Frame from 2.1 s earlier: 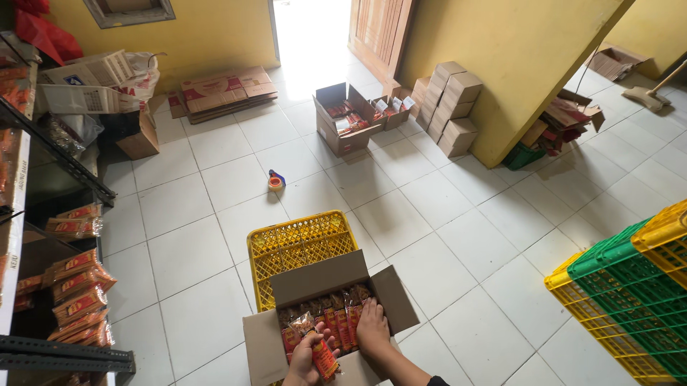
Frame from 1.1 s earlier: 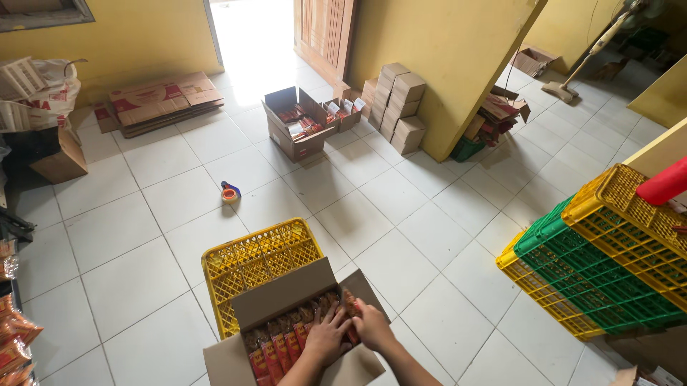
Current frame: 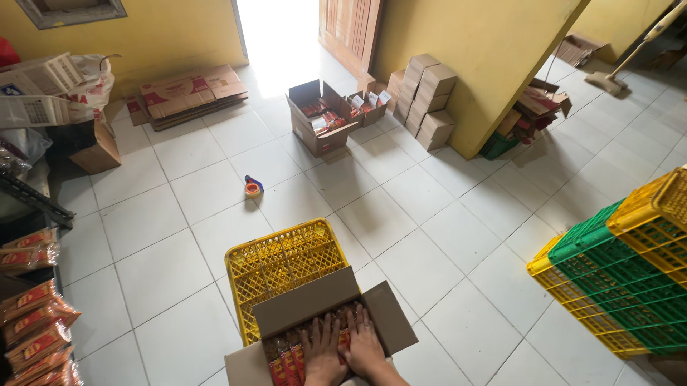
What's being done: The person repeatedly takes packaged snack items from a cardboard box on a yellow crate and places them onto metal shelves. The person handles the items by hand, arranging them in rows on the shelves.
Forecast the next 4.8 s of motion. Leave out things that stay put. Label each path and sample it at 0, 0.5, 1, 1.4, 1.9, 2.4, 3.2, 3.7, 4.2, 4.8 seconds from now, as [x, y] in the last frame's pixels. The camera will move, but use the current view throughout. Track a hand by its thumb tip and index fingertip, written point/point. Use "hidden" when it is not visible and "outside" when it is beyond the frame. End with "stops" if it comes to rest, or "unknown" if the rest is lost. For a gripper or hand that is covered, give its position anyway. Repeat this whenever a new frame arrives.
left hand: [345, 359]/[335, 321] [345, 366]/[336, 318] outside outside outside outside outside outside outside unknown
right hand: [338, 347]/[352, 310] [332, 354]/[347, 307] outside outside outside outside outside outside outside outside

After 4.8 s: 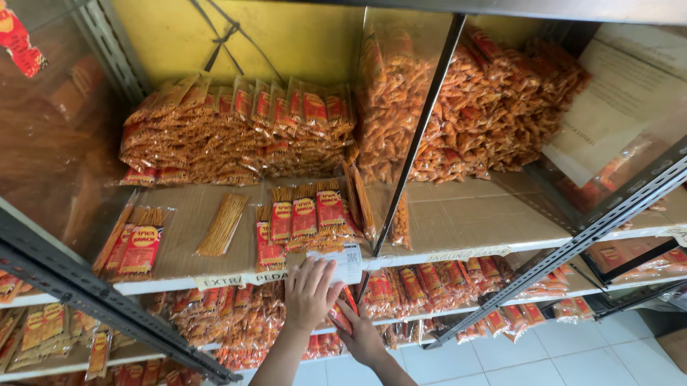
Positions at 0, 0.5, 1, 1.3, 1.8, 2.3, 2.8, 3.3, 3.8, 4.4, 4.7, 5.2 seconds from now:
red-labelled snack packet: [348, 301] [347, 307] [320, 315] [300, 339] [346, 378] outside outside outside outside hidden hidden hidden
red-labelled snack packet: hidden hidden hidden hidden [308, 381] outside outside outside outside outside outside hidden
red-labelled snack packet: [339, 317] [337, 322] [309, 333] [287, 355] [299, 385] outside outside outside outside outside outside outside
left hand: [343, 279]/[333, 260] [343, 282]/[333, 265] [296, 328]/[309, 328] [291, 334]/[298, 336] [304, 368]/[314, 364] outside outside outside outside outside outside outside
right hand: [339, 332]/[339, 297] [338, 338]/[338, 302] [314, 356]/[311, 318] [288, 384]/[290, 341] outside/[353, 379] outside outside outside outside outside outside outside

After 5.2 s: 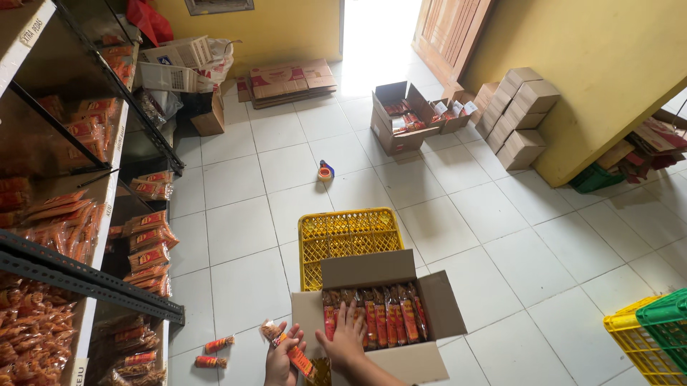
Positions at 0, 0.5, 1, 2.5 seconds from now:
red-labelled snack packet: [290, 351] [371, 310] [360, 312] hidden
left hand: [294, 340]/[285, 323] [341, 317]/[329, 294] [342, 333]/[331, 300] outside
right hand: [322, 330]/[348, 302] [363, 328]/[370, 300] [343, 331]/[367, 304] outside

